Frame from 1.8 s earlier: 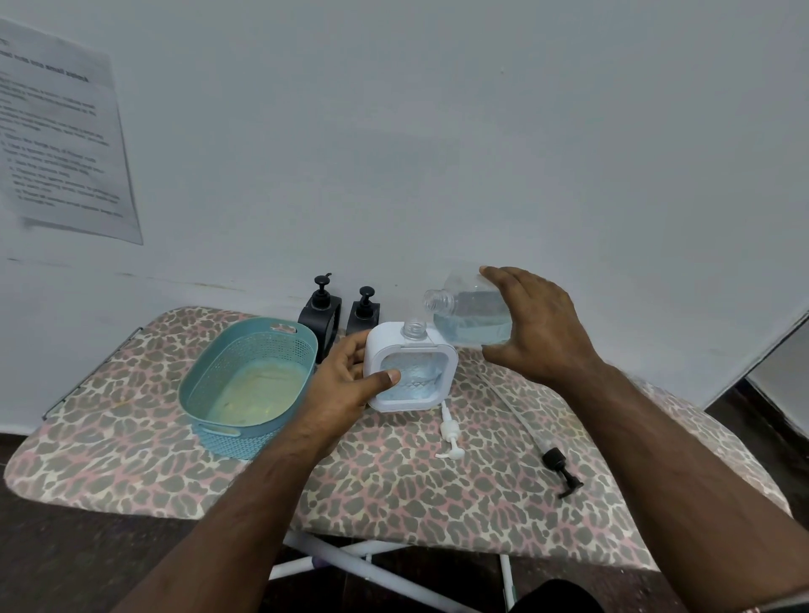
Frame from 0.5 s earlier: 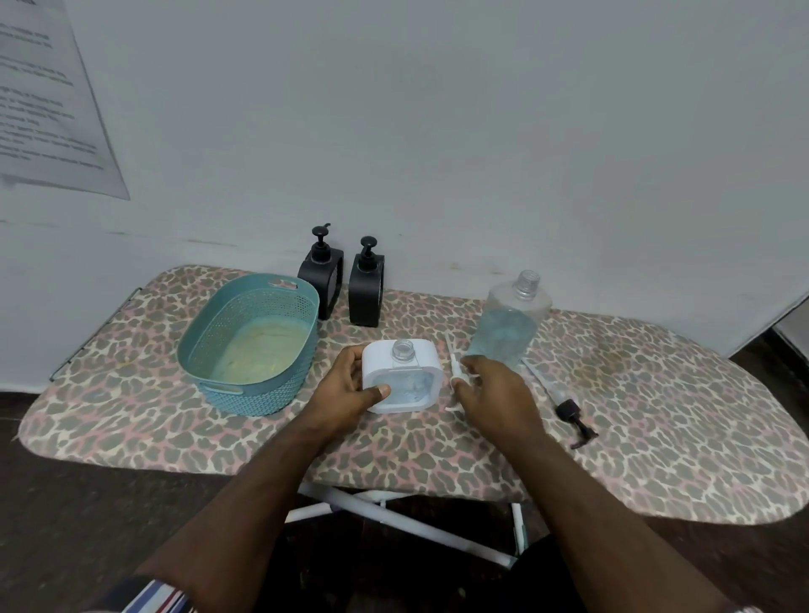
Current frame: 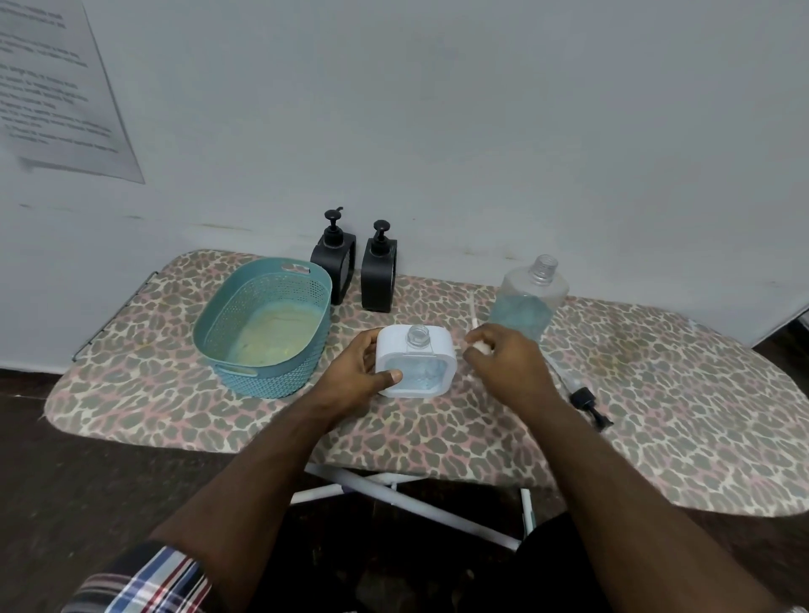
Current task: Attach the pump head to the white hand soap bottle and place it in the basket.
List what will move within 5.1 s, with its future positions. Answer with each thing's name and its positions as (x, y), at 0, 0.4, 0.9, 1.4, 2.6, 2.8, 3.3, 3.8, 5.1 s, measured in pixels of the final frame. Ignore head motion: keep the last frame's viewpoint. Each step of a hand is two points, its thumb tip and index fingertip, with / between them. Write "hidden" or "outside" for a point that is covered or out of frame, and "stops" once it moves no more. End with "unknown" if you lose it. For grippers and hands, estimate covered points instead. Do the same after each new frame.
white pump head: (479, 341) (454, 315) (440, 269) (450, 252) (419, 318) (417, 321) stops
left hand: (397, 379)/(389, 337) (401, 324)/(404, 274) (421, 304)/(431, 298) (412, 363)/(398, 319) (404, 361)/(402, 321) (404, 360)/(401, 322) (406, 361)/(401, 323) (407, 363)/(401, 325) (411, 363)/(396, 319)
right hand: (471, 348)/(468, 336) (450, 325)/(461, 314) (457, 277)/(442, 246) (444, 262)/(446, 225) (399, 344)/(413, 280) (409, 336)/(419, 264) (397, 345)/(429, 268) (410, 342)/(417, 266) (405, 359)/(423, 291)

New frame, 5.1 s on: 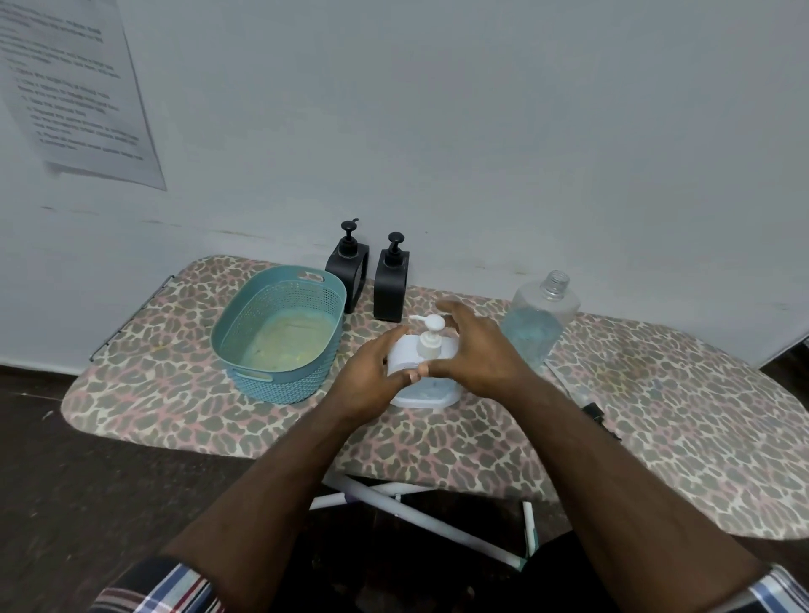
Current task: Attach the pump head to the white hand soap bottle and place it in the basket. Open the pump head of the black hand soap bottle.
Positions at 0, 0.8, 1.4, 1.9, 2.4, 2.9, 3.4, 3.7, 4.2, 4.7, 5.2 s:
white square soap bottle: (425, 373) (355, 261) (297, 305) stops
white pump head: (431, 336) (374, 210) (291, 266) stops
black square soap bottle: (391, 287) (391, 287) (391, 287) (391, 287) (391, 287) (389, 279) (421, 371) (435, 378) stops
black pump head: (394, 249) (394, 249) (394, 249) (394, 249) (394, 249) (398, 251) (426, 332) (441, 337) stops
left hand: (423, 373)/(409, 329) (239, 295)/(246, 282) (222, 333)/(226, 303) (227, 328)/(228, 305) (299, 305)/(303, 288) (345, 311)/(355, 297) (407, 373)/(393, 315) (426, 378)/(422, 342) (426, 383)/(424, 343) stops
right hand: (418, 368)/(436, 302) (364, 260)/(373, 228) (296, 303)/(309, 271) (292, 307)/(308, 278) (390, 258)/(413, 255) (376, 283)/(405, 278) (440, 379)/(431, 348) (432, 361)/(443, 337) (440, 364)/(438, 314) (432, 354)/(445, 292) (427, 349)/(443, 293)

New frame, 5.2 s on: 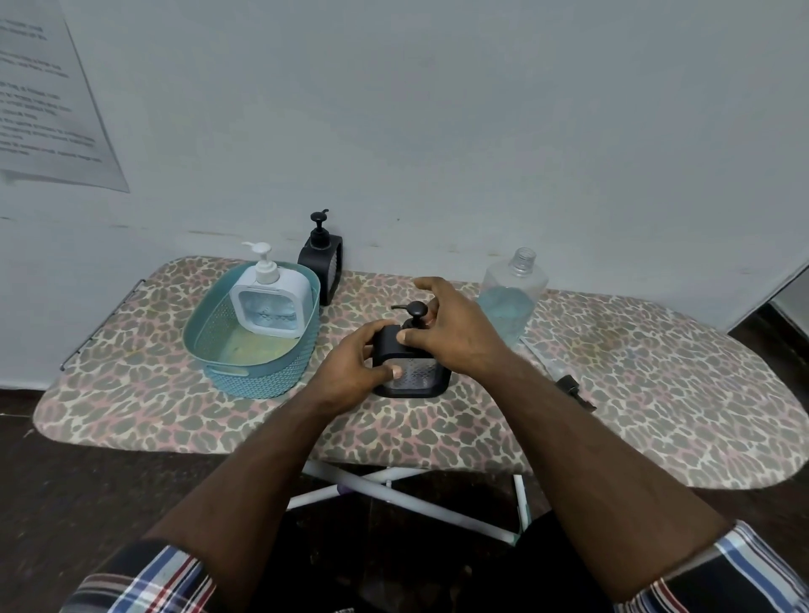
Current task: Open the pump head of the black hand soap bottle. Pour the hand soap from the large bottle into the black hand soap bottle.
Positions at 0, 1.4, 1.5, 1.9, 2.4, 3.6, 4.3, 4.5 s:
large clear soap bottle: (511, 298) (511, 298) (511, 298) (511, 298) (511, 298) (507, 302) (499, 263) (496, 260)
black square soap bottle: (411, 363) (412, 360) (412, 360) (411, 360) (414, 362) (417, 339) (420, 313) (423, 313)
black pump head: (415, 321) (418, 314) (419, 304) (464, 276) (485, 341) (471, 374) stops
left hand: (399, 368)/(398, 327) (397, 369)/(399, 325) (396, 370)/(399, 326) (395, 371)/(397, 326) (397, 372)/(397, 326) (400, 353)/(385, 315) (404, 322)/(388, 287) (406, 321)/(390, 283)
right hand: (401, 333)/(414, 277) (411, 329)/(406, 284) (415, 322)/(403, 278) (462, 285)/(454, 256) (477, 357)/(482, 339) (475, 318)/(534, 284) (477, 304)/(517, 235) (485, 306)/(513, 225)

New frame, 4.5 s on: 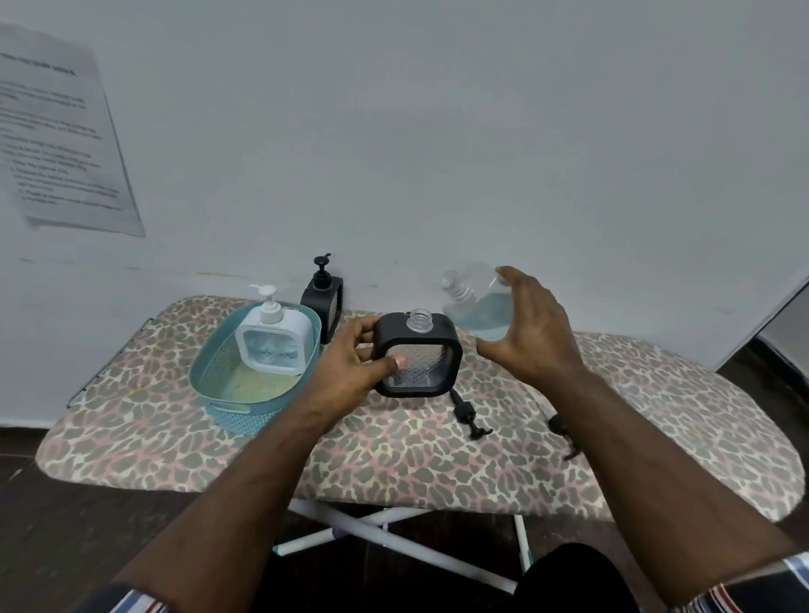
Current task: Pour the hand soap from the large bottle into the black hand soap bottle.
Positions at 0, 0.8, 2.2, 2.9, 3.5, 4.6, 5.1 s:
right hand: (477, 345)/(501, 271) (485, 335)/(489, 258) (492, 327)/(487, 255) stops

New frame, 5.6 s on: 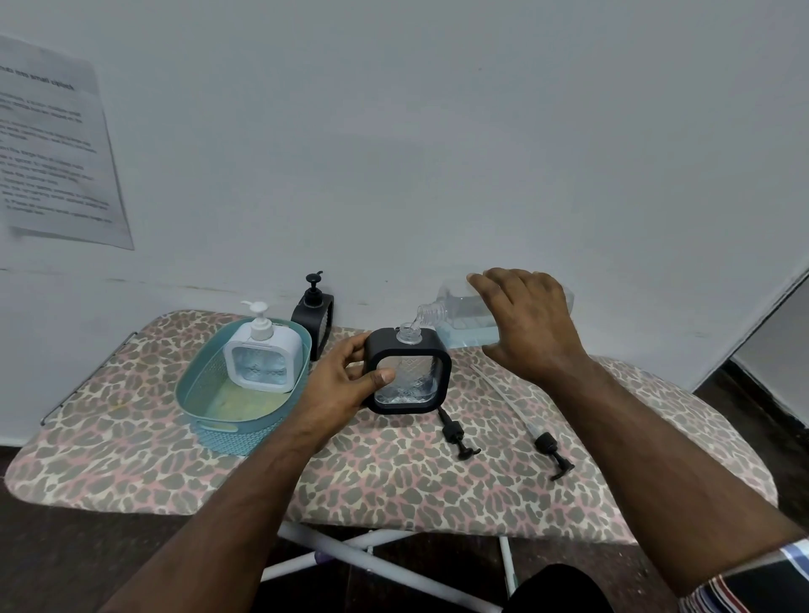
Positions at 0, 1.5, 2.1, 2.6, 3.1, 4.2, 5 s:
large clear soap bottle: (483, 313) (483, 310) (483, 309) (482, 310) (482, 310) (482, 312) (492, 332)
right hand: (483, 346)/(478, 277) (485, 344)/(478, 274) (490, 342)/(479, 274) (487, 342)/(477, 274) (487, 342)/(476, 274) (485, 345)/(476, 275) (465, 327)/(509, 306)

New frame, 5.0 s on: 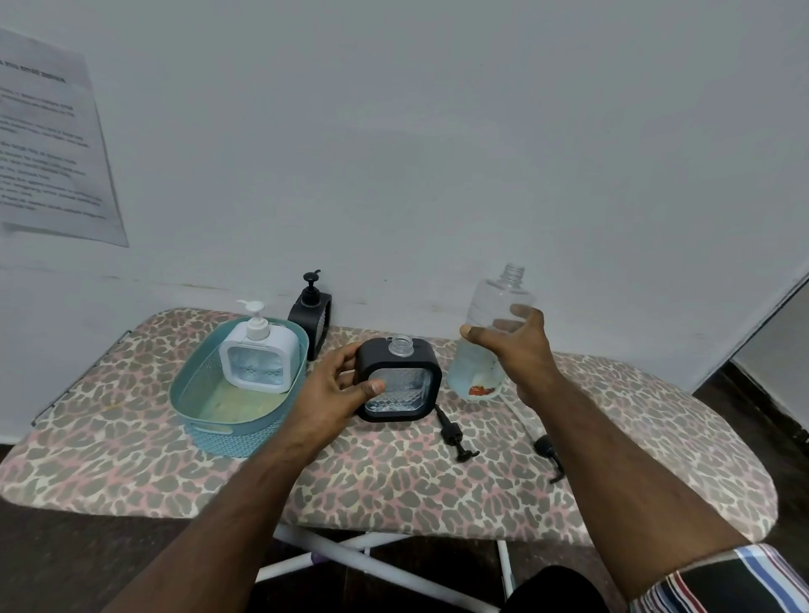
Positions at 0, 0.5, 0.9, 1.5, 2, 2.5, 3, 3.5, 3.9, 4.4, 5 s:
large clear soap bottle: (492, 334) (471, 322) (474, 325) (477, 316) (478, 316) (479, 314) (480, 314) (480, 314) (479, 315) (471, 319) (485, 366)
black square soap bottle: (398, 379) (399, 375) (401, 376) (403, 376) (404, 376) (403, 375) (403, 374) (402, 375) (403, 375) (402, 377) (386, 400)
left hand: (386, 381)/(373, 344) (382, 378)/(372, 338) (384, 378)/(374, 338) (386, 379)/(376, 340) (386, 379)/(377, 338) (387, 377)/(377, 336) (387, 380)/(377, 338) (387, 379)/(377, 338) (386, 379)/(376, 338) (386, 380)/(376, 341) (370, 406)/(361, 373)
right hand: (465, 328)/(510, 307) (459, 365)/(484, 290) (475, 360)/(474, 288) (478, 352)/(471, 280) (484, 352)/(470, 280) (484, 353)/(471, 279) (486, 353)/(471, 280) (487, 353)/(472, 281) (486, 353)/(469, 281) (461, 359)/(480, 283) (458, 378)/(505, 342)

